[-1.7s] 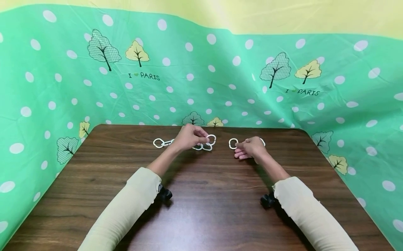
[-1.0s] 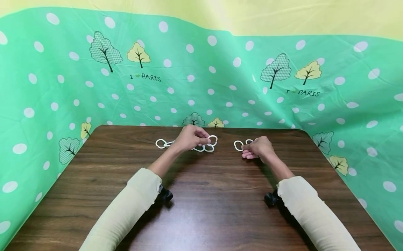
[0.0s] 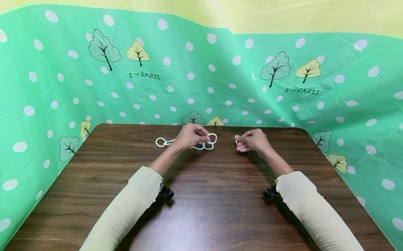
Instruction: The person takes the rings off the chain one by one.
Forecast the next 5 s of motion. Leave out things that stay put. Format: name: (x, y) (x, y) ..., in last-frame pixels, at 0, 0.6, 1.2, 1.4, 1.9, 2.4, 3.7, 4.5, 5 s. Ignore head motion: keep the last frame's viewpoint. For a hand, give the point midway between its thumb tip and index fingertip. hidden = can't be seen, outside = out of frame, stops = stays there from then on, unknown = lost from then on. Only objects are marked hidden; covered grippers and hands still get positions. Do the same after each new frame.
white plastic ring chain: (190, 145) (191, 145) (191, 145) (191, 145) (190, 145) (191, 144) (203, 141) (206, 141) (207, 141)
white plastic ring: (212, 138) (212, 138) (210, 135) (209, 134) (209, 134) (208, 133) (213, 136) (214, 137) (221, 139)
right hand: (243, 139) (230, 136) (219, 131) (216, 130) (215, 131) (216, 129) (223, 133) (226, 137) (232, 141)

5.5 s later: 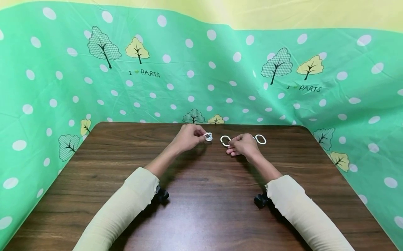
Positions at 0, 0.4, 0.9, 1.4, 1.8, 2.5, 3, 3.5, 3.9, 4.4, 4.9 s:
white plastic ring: (226, 141) (231, 139) (237, 139) (246, 138) (254, 137) (269, 137) stops
left hand: (213, 137) (211, 134) (214, 131) (216, 128) stops
right hand: (237, 143) (241, 141) (248, 140) (257, 139) (266, 138) (281, 139) (283, 141) (282, 141) (283, 139) (274, 132) (261, 132)

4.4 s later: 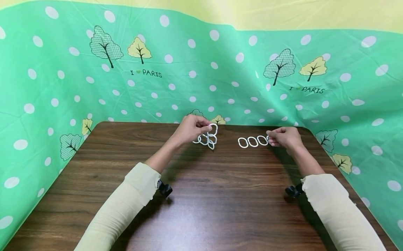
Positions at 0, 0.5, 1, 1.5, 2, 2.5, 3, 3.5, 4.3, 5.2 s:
left hand: (218, 128) (218, 129) (218, 130) (218, 130) (218, 130) (219, 131) (220, 130) (219, 130) (220, 140) (219, 139)
right hand: (276, 134) (263, 134) (251, 135) (240, 135) (229, 133) (224, 130) (222, 129) (224, 128) (226, 129) (226, 133)

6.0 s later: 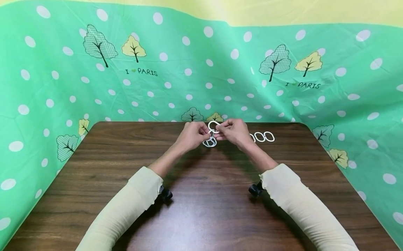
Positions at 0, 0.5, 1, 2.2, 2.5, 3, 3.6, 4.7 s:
white plastic ring: (214, 127) (215, 128) (215, 130) (224, 134) (228, 137) (230, 140) stops
right hand: (223, 127) (224, 128) (224, 130) (234, 134) (238, 138) (240, 142) (237, 141) (220, 141)

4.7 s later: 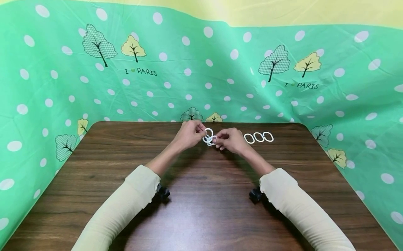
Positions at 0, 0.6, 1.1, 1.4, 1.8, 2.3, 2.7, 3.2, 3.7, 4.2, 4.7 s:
white plastic ring: (208, 133) (205, 137) (204, 138) (202, 138) (200, 138) (199, 143) (200, 147) (205, 149) stops
white plastic ring: hidden hidden hidden (218, 136) (220, 137) (220, 134) (220, 130) (216, 127) (209, 127) (208, 125) (211, 122)
left hand: (211, 133) (208, 136) (206, 137) (203, 135) (202, 136) (203, 140) (205, 145) (210, 147) (214, 130) (213, 130) (210, 130)
right hand: (220, 141) (221, 140) (221, 139) (224, 139) (228, 140) (229, 137) (228, 133) (224, 129) (218, 129) (216, 127) (218, 123)

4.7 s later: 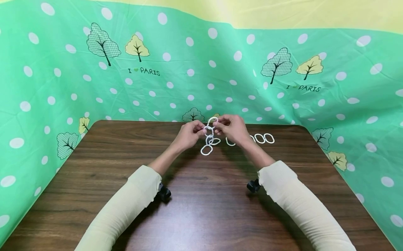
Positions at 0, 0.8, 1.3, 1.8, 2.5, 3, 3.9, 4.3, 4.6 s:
white plastic ring: (213, 123) (214, 127) (215, 127) (218, 132) (218, 139) stops
right hand: (220, 124) (223, 127) (224, 128) (226, 133) (226, 141) (226, 140) (218, 124) stops

